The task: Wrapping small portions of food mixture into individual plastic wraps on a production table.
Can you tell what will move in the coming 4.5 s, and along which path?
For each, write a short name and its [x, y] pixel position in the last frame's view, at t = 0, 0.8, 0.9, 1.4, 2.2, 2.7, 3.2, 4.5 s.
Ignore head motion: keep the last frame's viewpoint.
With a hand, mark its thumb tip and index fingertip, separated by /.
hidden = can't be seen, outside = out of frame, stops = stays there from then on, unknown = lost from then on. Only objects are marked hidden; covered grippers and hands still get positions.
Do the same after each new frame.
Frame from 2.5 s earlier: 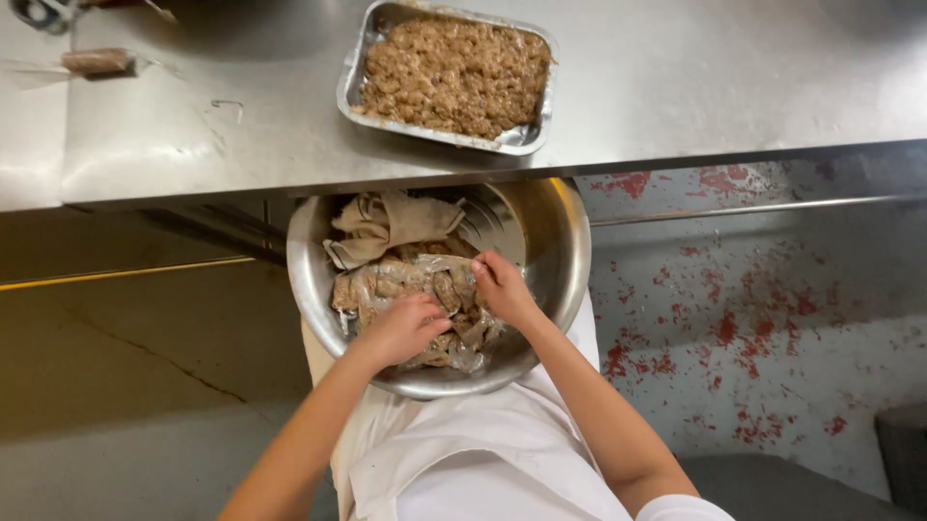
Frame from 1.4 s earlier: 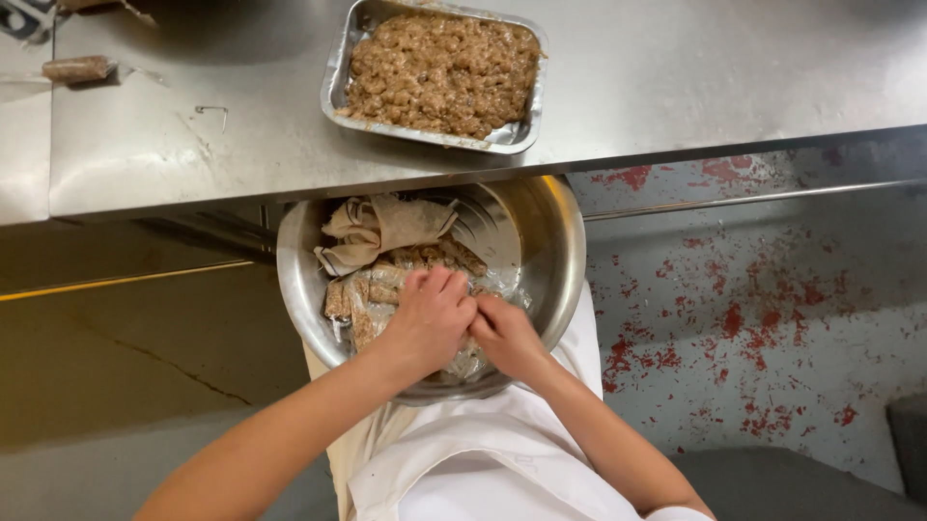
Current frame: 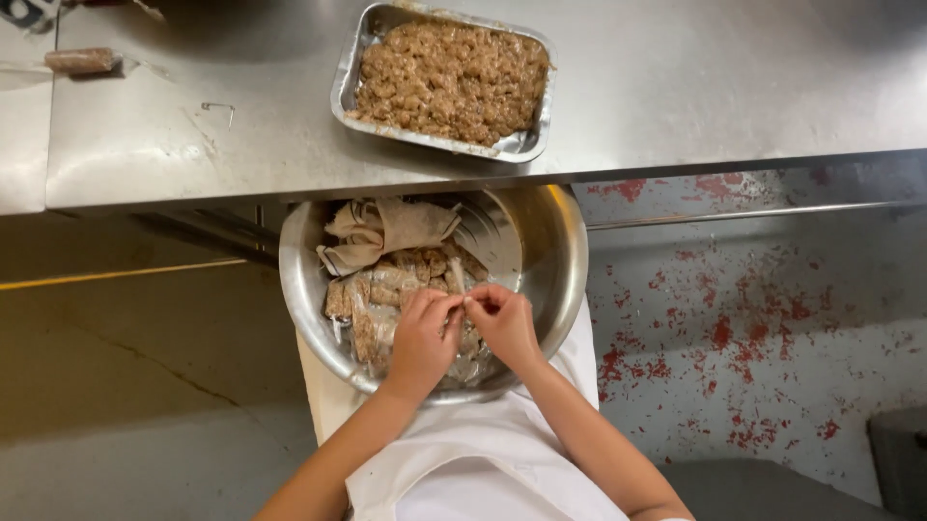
off-white cloth: [388, 232] [388, 232] [388, 232] [456, 279] [396, 240] stops
plastic-wrapped food roll: [459, 289] [466, 309] [457, 306] [408, 237] [260, 29] hidden hidden hidden
plastic-wrapped food roll: hidden hidden hidden hidden hidden [456, 316] [462, 297] [449, 300]
left hand: [462, 308]/[461, 302] [456, 312]/[458, 310] [450, 303]/[450, 297] [473, 265]/[461, 263] [285, 142]/[198, 58] [445, 248]/[456, 262] [450, 274]/[461, 255] [467, 291]/[478, 304]
right hand: [467, 303]/[465, 299] [462, 312]/[453, 311] [458, 308]/[447, 309] [470, 271]/[463, 266] [480, 333]/[482, 338] [458, 284]/[443, 284] [472, 302]/[463, 316] [437, 282]/[451, 269]

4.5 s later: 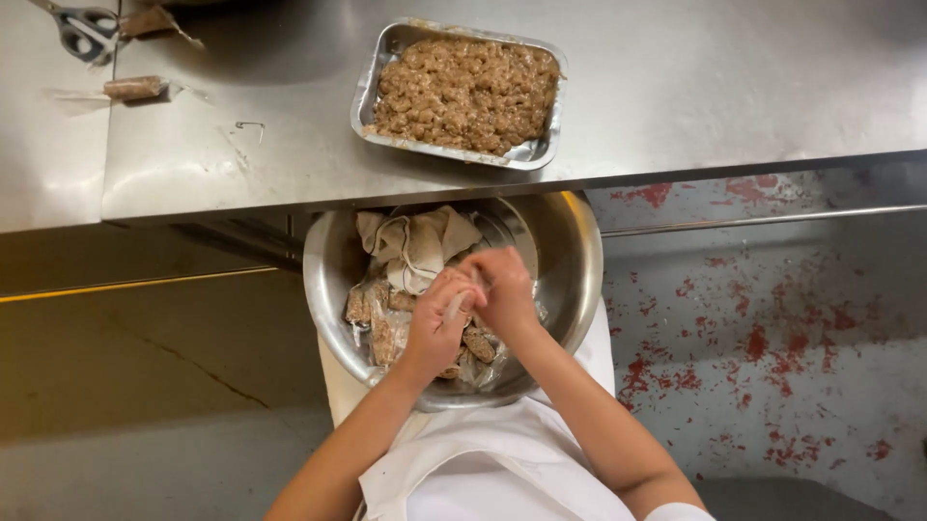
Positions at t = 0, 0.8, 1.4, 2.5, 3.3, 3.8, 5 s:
plastic-wrapped food roll: [461, 301] [463, 315] [472, 317] hidden hidden hidden hidden
plastic-wrapped food roll: hidden hidden hidden hidden hidden [482, 339] [458, 301]
left hand: [477, 291]/[488, 304] [460, 314]/[460, 314] [469, 320]/[470, 314] [403, 244]/[407, 253] [473, 341]/[485, 302] [458, 258]/[469, 281] [457, 280]/[466, 311]
right hand: [450, 284]/[464, 271] [469, 314]/[467, 307] [470, 316]/[465, 304] [456, 278]/[452, 284] [529, 326]/[517, 309] [487, 317]/[481, 327] [472, 311]/[463, 333]

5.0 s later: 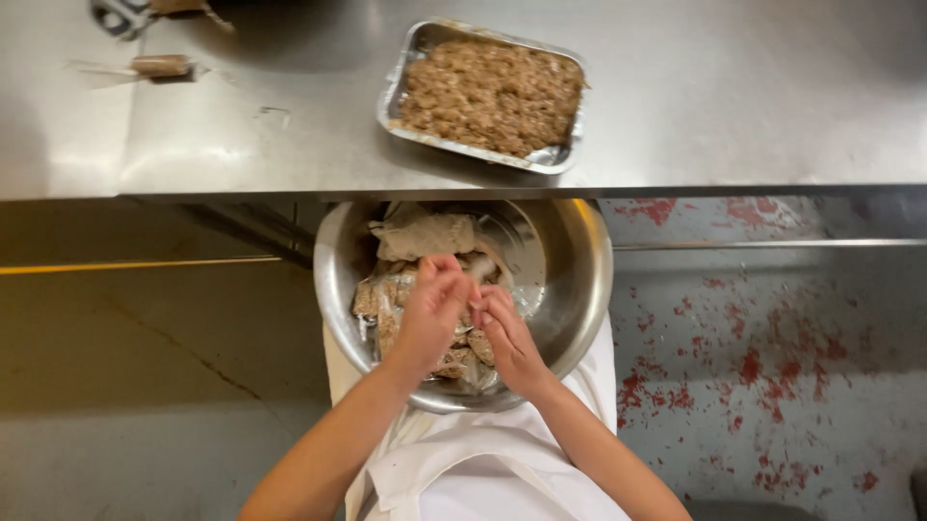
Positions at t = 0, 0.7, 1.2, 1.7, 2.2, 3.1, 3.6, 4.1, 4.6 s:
plastic-wrapped food roll: [475, 297] [476, 335] [492, 284] [490, 299] [494, 318] [580, 305] [497, 301] [490, 308] [482, 324]
left hand: [478, 275]/[483, 307] [359, 183]/[334, 168] [418, 230]/[418, 228] [481, 260]/[484, 258] [489, 281]/[505, 266] [497, 215]/[497, 206] [505, 297]/[516, 291] [492, 308]/[489, 290] [474, 320]/[476, 315]
right hand: [487, 308]/[476, 329] [482, 317]/[475, 315] [516, 259]/[509, 258] [510, 268]/[502, 272] [500, 280]/[489, 290] [574, 312]/[567, 324] [500, 303]/[500, 299] [489, 315]/[490, 305] [482, 316]/[486, 308]

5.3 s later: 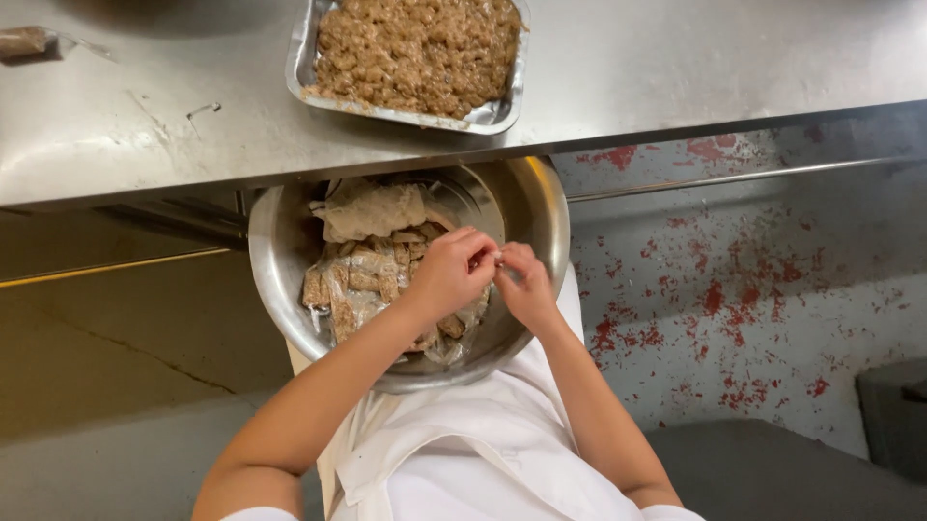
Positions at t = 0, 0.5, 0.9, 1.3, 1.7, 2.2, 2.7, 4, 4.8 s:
off-white cloth: [371, 210] [406, 226] [381, 222] [350, 219] stops
plastic-wrapped food roll: [495, 265] [505, 288] hidden hidden hidden hidden hidden hidden hidden
plastic-wrapped food roll: hidden hidden hidden hidden [410, 334] [464, 281] [421, 309] hidden [443, 247]
left hand: [492, 257]/[492, 259] [461, 248]/[459, 230] [359, 225]/[367, 223] [374, 298]/[384, 276] [335, 258]/[345, 254] [305, 246]/[306, 240] [424, 213]/[437, 231] [496, 281]/[483, 275] [465, 272]/[478, 295]
right hand: [491, 269]/[491, 267] [499, 253]/[488, 262] [405, 262]/[401, 270] [426, 341]/[449, 345] [425, 325]/[423, 319] [483, 262]/[468, 274] [429, 256]/[415, 255] [494, 279]/[493, 291] [470, 242]/[465, 243]

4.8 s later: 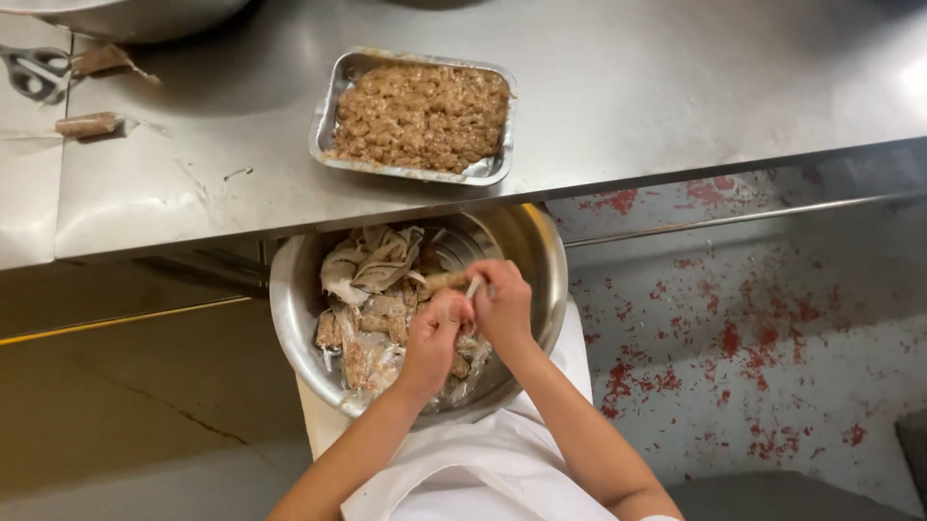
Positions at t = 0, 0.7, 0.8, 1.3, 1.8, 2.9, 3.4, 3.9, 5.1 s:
off-white cloth: [369, 262] [369, 262] [369, 262] [369, 262] [383, 252] [339, 267] stops
plastic-wrapped food roll: [448, 281] [454, 321] [448, 331] [444, 343] [443, 342] hidden hidden hidden hidden
plastic-wrapped food roll: hidden hidden hidden hidden hidden hidden [431, 304] [436, 333] [496, 292]
left hand: [467, 302]/[480, 325] [448, 322]/[448, 318] [441, 328]/[443, 327] [442, 341]/[440, 334] [371, 276]/[371, 277] [342, 242]/[334, 208] [429, 268]/[440, 269] [391, 259]/[407, 267] [441, 283]/[433, 234]
right hand: [474, 277]/[469, 277] [459, 319]/[454, 320] [453, 327]/[446, 329] [444, 342]/[444, 334] [441, 316]/[430, 318] [447, 290]/[456, 282] [442, 279]/[424, 278] [439, 320]/[433, 331] [500, 298]/[489, 319]

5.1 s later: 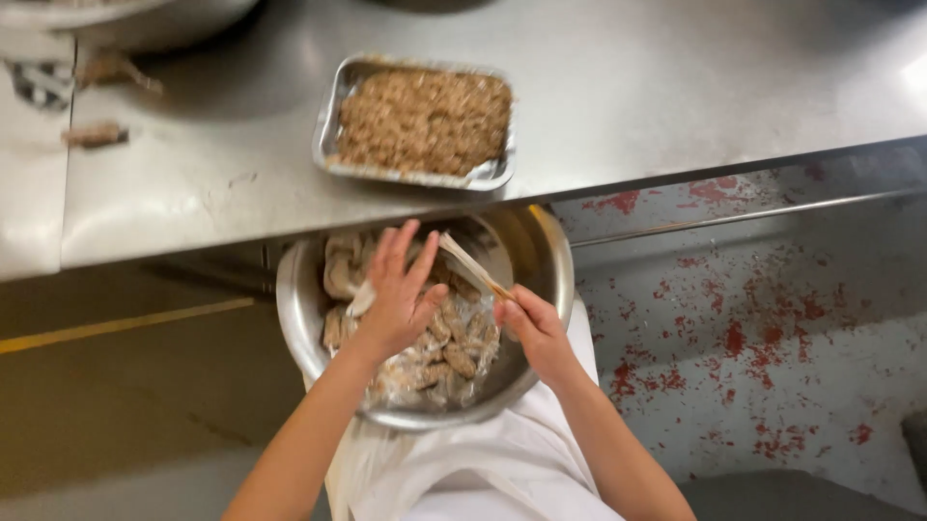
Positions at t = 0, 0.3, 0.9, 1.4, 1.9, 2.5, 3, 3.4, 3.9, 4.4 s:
off-white cloth: [349, 268] [349, 268] [349, 268] [349, 268] [349, 268] [349, 268] [355, 268] [373, 291] [388, 308] [388, 319]
plastic-wrapped food roll: [501, 294] [454, 305] [434, 323] [448, 331] [451, 332] [443, 342] [445, 348] hidden hidden hidden
left hand: [447, 286]/[438, 237] [451, 300]/[463, 318] [409, 300]/[422, 326] [425, 306]/[437, 328] [442, 333]/[442, 331] [435, 338]/[435, 333] [377, 305]/[375, 299] [408, 300]/[410, 296] [421, 321]/[403, 291] [415, 310]/[410, 300]
right hand: [505, 300]/[495, 321] [460, 317]/[454, 325] [446, 320]/[442, 338] [465, 303]/[458, 306] [454, 329]/[451, 329] [447, 334]/[439, 323] [447, 321]/[436, 327] [420, 307]/[414, 317] [409, 312]/[405, 312] [418, 316]/[420, 328]

